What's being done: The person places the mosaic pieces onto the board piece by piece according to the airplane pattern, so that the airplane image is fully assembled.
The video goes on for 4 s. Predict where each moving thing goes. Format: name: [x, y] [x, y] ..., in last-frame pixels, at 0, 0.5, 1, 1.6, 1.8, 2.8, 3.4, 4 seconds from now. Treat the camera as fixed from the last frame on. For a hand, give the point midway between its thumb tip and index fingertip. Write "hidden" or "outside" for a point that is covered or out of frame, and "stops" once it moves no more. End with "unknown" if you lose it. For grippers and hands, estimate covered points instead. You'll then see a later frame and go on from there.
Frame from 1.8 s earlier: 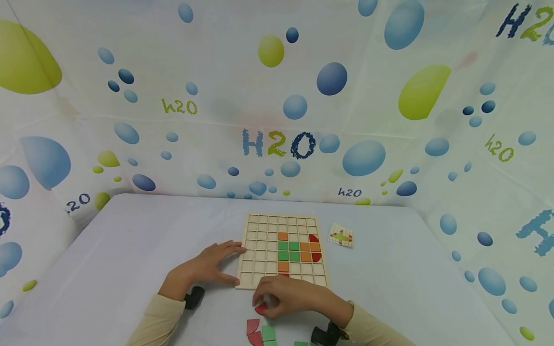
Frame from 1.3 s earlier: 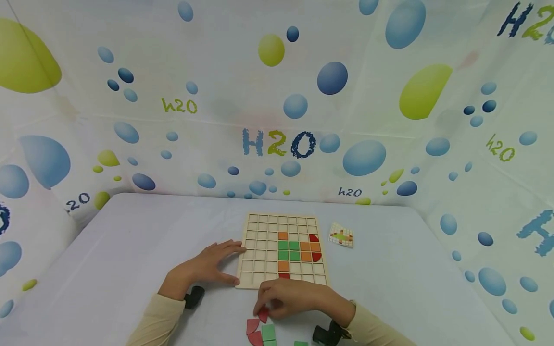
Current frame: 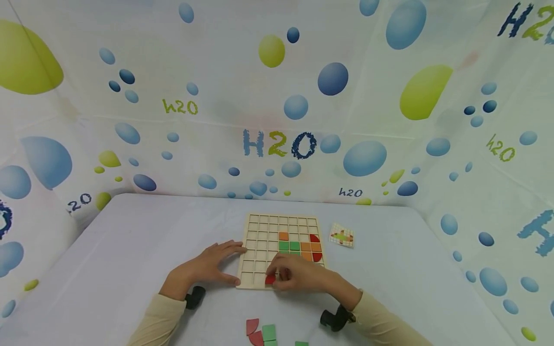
red quarter-circle mosaic piece: [270, 280] [276, 262] [279, 249] [282, 238] [285, 233] [282, 228] stops
right hand: [264, 282] [269, 264] [272, 251] [276, 238] [279, 235] [277, 229] [279, 229] [279, 234]

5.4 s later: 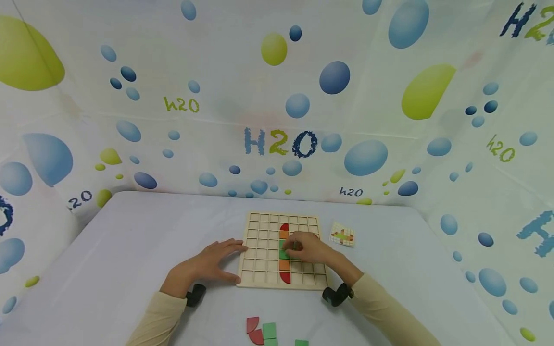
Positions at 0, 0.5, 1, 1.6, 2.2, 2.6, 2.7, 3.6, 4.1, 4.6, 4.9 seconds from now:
green square mosaic piece: [269, 331] [269, 331] [269, 331] [269, 331] [269, 331] [270, 331] [270, 331] [274, 323] [276, 308] [277, 295] [278, 288]
right hand: [277, 252] [272, 267] [272, 280] [267, 306] [265, 331] [263, 333] [263, 334] [266, 327] [268, 313] [270, 299] [271, 292]

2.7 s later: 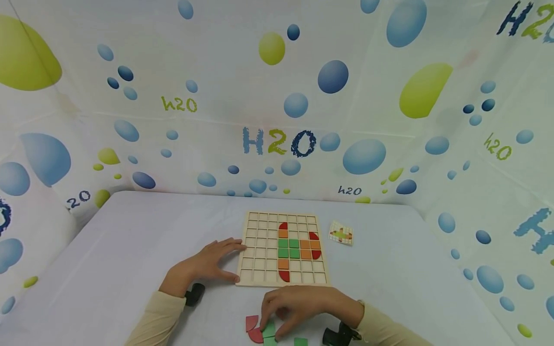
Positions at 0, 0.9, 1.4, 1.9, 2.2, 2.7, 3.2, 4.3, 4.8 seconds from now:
green square mosaic piece: [269, 330] [273, 322] [275, 307] [277, 294] [277, 287] [276, 276] [275, 263] [273, 252] [273, 253]
right hand: [262, 333] [265, 326] [267, 312] [269, 298] [270, 291] [269, 280] [268, 266] [264, 257] [264, 258]

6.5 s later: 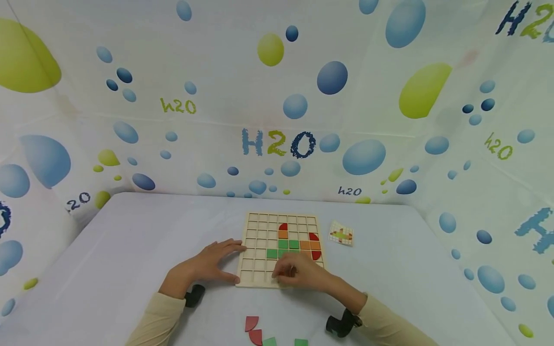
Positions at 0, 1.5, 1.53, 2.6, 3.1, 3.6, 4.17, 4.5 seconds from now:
green square mosaic piece: [301, 342] [301, 342] [301, 342] [297, 341] [293, 336] [288, 320] [282, 301] [283, 297]
right hand: [269, 279] [294, 338] [294, 339] [289, 344] [286, 336] [283, 321] [279, 302] [279, 299]

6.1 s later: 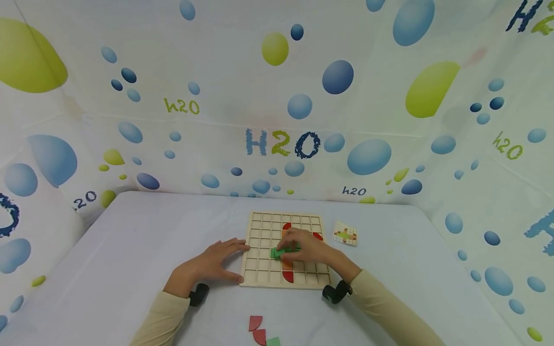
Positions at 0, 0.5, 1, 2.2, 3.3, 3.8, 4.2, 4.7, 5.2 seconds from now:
right hand: [272, 256] [272, 247] [271, 245] [271, 251] [266, 277] [266, 294] [267, 313] [268, 337] outside

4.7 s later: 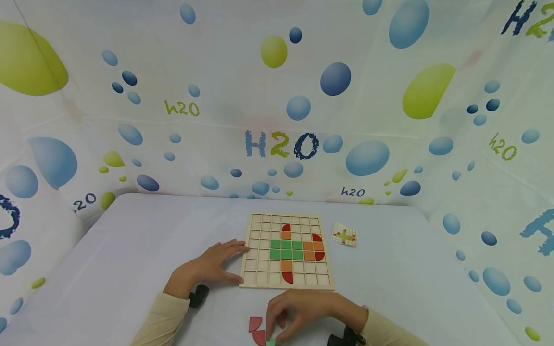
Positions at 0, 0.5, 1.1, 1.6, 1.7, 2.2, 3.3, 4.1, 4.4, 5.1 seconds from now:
green square mosaic piece: [272, 342] [275, 343] [273, 338] [273, 320] [273, 317] [271, 304] [270, 275] [266, 262] [264, 258] [263, 255]
right hand: [267, 337] outside [267, 339] [268, 322] [267, 320] [265, 307] [263, 276] [259, 264] [257, 259] [257, 257]

